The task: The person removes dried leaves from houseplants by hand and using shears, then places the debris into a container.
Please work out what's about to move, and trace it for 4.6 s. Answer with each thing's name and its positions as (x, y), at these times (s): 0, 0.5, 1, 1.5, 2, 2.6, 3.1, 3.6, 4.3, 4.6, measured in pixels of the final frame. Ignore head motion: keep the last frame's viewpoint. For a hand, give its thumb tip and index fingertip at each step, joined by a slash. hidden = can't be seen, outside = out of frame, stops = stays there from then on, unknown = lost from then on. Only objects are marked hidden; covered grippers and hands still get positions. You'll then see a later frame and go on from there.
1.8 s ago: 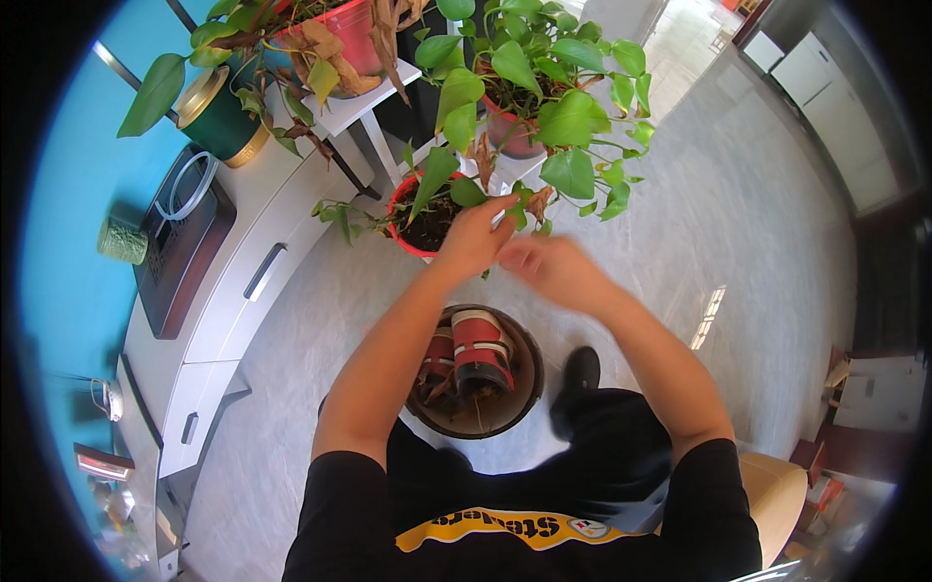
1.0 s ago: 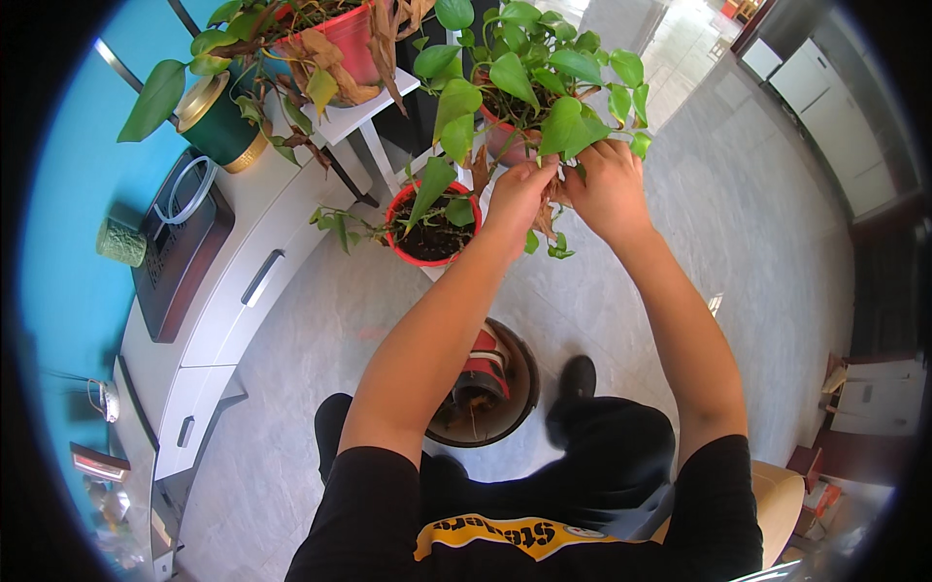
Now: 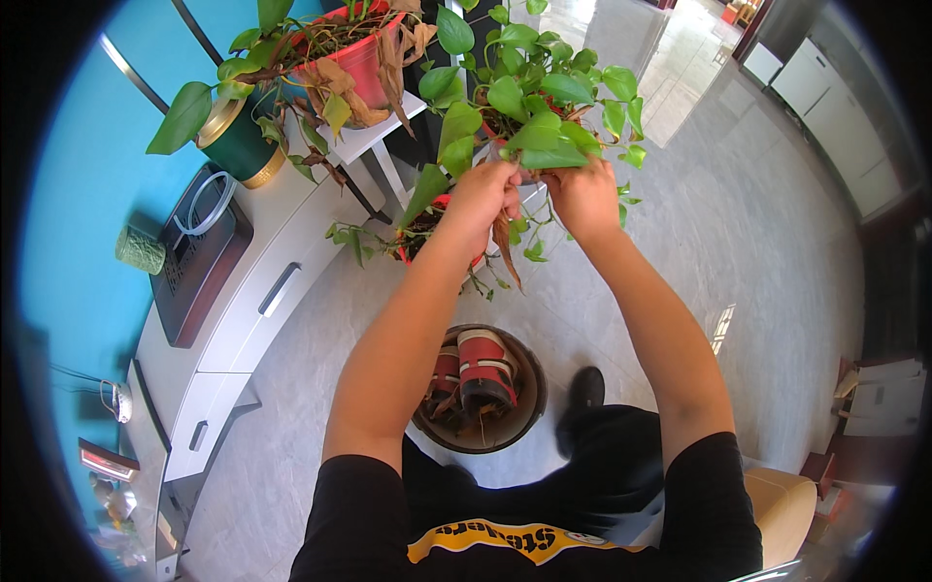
long dried brown leaf: (504, 244) (471, 251) (460, 292) (450, 327) (443, 356) hidden hidden hidden hidden hidden
small dried stem piece: hidden hidden hidden (477, 181) (477, 181) (477, 181) (498, 162) (484, 150) (449, 382) hidden
left hand: (512, 164)/(514, 183) (478, 172)/(477, 190) (472, 285)/(471, 294) (493, 280)/(493, 292) (448, 359)/(446, 365) (433, 323)/(433, 314) (498, 170)/(490, 154) (484, 155)/(479, 161) (441, 385)/(436, 373) (473, 303)/(478, 279)
right hand: (544, 177)/(550, 168) (556, 169)/(561, 165) (560, 188)/(553, 167) (529, 204)/(513, 186) (540, 183)/(532, 172) (622, 190)/(613, 175) (531, 200)/(523, 186) (514, 185)/(507, 162) (636, 181)/(630, 172) (625, 145)/(623, 135)

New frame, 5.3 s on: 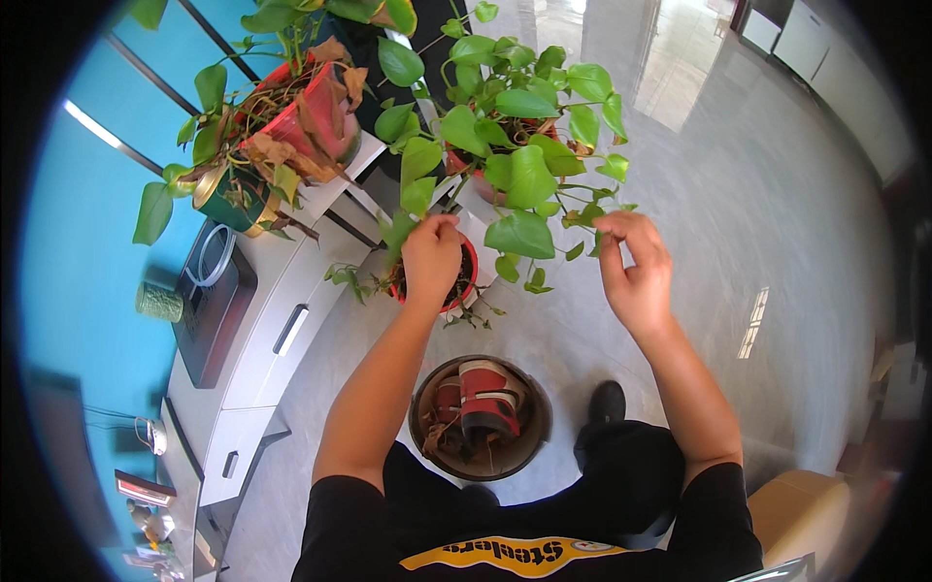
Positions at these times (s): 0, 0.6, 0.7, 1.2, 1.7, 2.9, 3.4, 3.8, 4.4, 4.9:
brown-tipped leaf piece: hidden (452, 203) hidden hidden hidden (442, 237) (438, 241) (441, 227) (468, 365) (487, 454)
left hand: (447, 226)/(451, 229) (424, 231)/(415, 208) (432, 224)/(415, 195) (440, 205)/(432, 188) (417, 172)/(423, 173) (422, 207)/(430, 205) (433, 213)/(436, 215) (447, 187)/(453, 200) (445, 191)/(452, 204) (411, 241)/(429, 242)
right hand: (608, 238)/(602, 225) (610, 283)/(600, 275) (607, 287)/(597, 278) (598, 294)/(587, 287) (595, 297)/(583, 291) (592, 301)/(580, 294) (441, 222)/(445, 231) (446, 217)/(453, 242) (403, 342)/(405, 338) (489, 456)/(491, 440)

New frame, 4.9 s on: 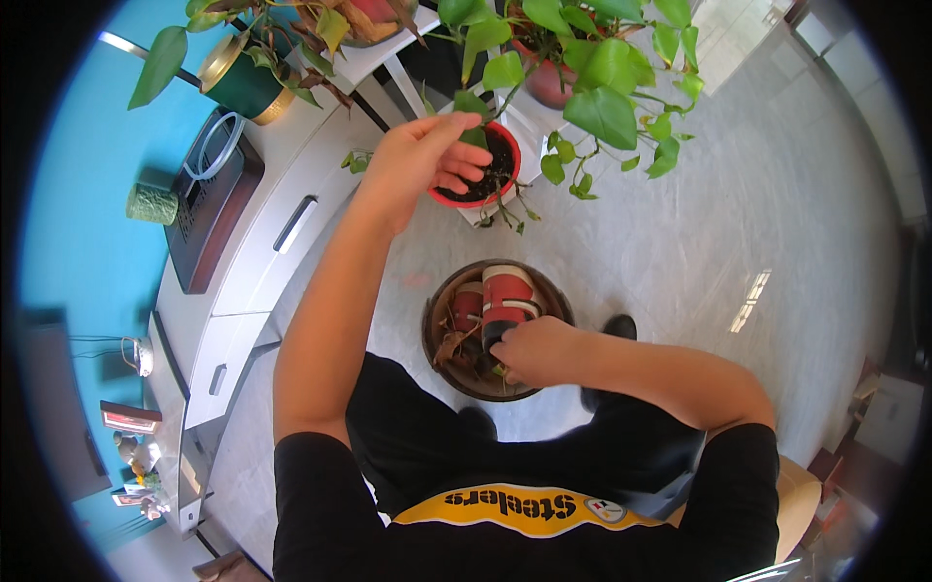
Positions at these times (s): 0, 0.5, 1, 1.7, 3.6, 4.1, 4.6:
left hand: (461, 116)/(475, 126) (518, 117)/(529, 102) (435, 57)/(437, 56) (500, 16)/(493, 26) (512, 33)/(518, 26) (498, 33)/(508, 28) (549, 25)/(574, 20)
right hand: (506, 375)/(508, 358) (515, 288)/(510, 281) (536, 301)/(530, 291) (544, 303)/(537, 296) (543, 311)/(535, 301) (547, 309)/(538, 298) (588, 107)/(596, 75)

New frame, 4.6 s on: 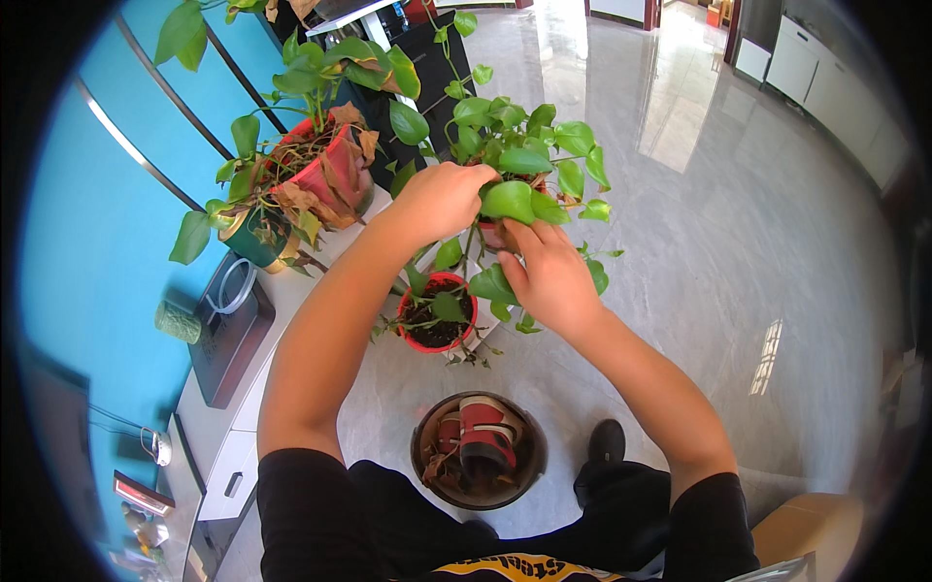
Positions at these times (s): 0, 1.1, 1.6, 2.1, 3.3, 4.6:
crumpled dried brown leaf: hidden (494, 289) (477, 250) (477, 266) (465, 286) (446, 446)
left hand: (472, 192)/(493, 180) (496, 205)/(500, 222) (458, 192)/(482, 197) (468, 184)/(482, 200) (465, 215)/(465, 227) (451, 448)/(445, 430)
right hand: (509, 259)/(510, 230) (506, 193)/(509, 195) (524, 194)/(528, 202) (495, 224)/(502, 230) (481, 209)/(486, 191) (559, 230)/(554, 217)

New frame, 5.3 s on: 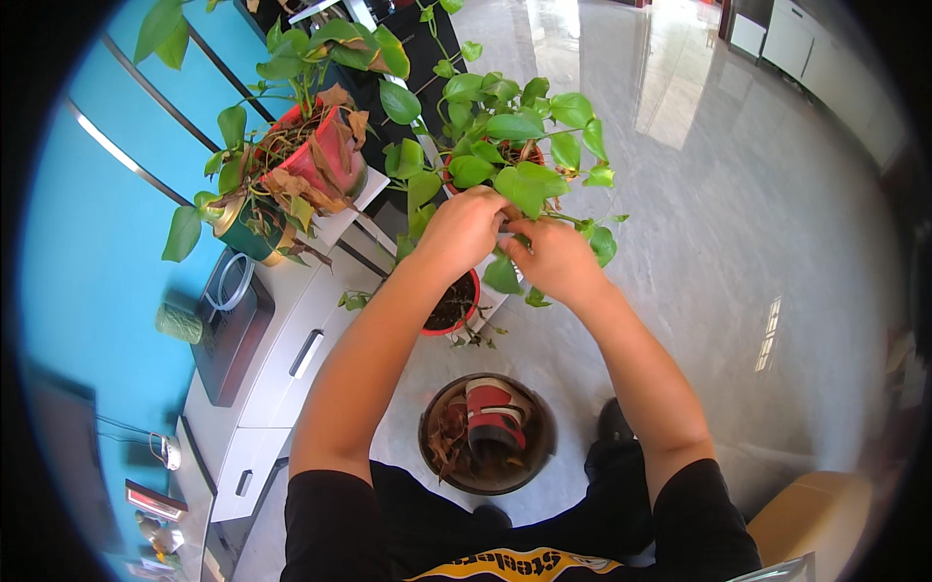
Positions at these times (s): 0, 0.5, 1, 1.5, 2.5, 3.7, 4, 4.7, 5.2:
small dried brown leaf: (508, 214) (503, 291) (495, 374) (487, 452) hidden hidden hidden hidden hidden
dried brown leaves with thin stalks: hidden hidden hidden hidden (537, 180) (551, 193) (517, 162) (584, 190) (629, 213)
left hand: (498, 218)/(505, 210) (484, 202)/(484, 193) (461, 226)/(464, 224) (473, 453)/(491, 425) (507, 211)/(510, 194) (512, 216)/(523, 183) stops
right hand: (510, 244)/(514, 234) (528, 230)/(531, 224) (528, 233)/(527, 222) (600, 208)/(598, 201) (540, 182)/(540, 174) (535, 160)/(537, 165) (516, 176)/(520, 178) (524, 138)/(527, 136) (605, 163)/(607, 174)

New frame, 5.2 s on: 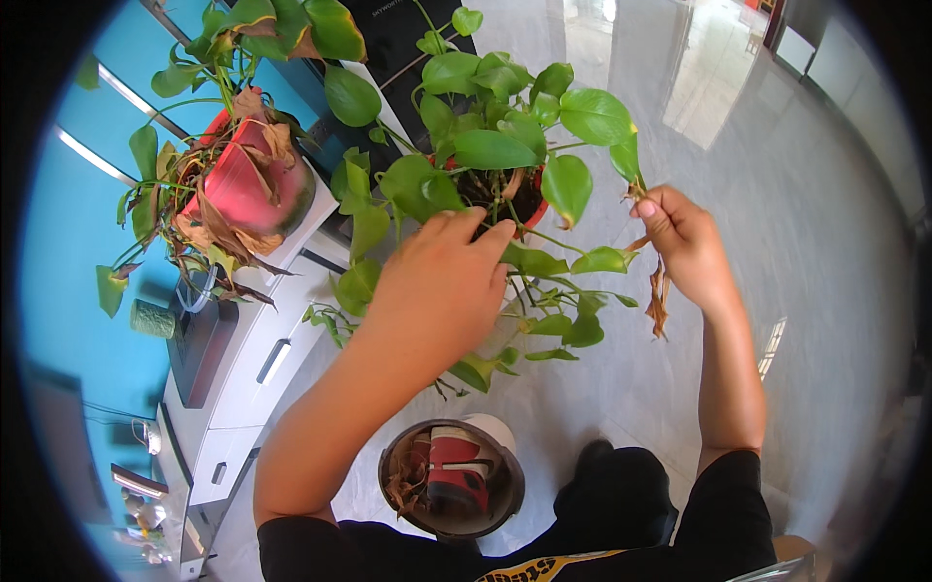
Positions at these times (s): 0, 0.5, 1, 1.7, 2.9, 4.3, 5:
dried brown leaves with thin stalks: (655, 276) (565, 225) (571, 242) (439, 501) hidden hidden hidden
left hand: (492, 271)/(506, 225) (495, 261)/(524, 219) (498, 267)/(525, 224) (369, 478)/(379, 458) (487, 534)/(496, 527) (230, 115)/(228, 120) (234, 112)/(233, 120)
right hand: (636, 203)/(635, 215) (551, 201)/(556, 193) (591, 210)/(584, 203) (457, 527)/(448, 519) (489, 571)/(502, 566) (465, 578)/(479, 564) (275, 172)/(254, 140)

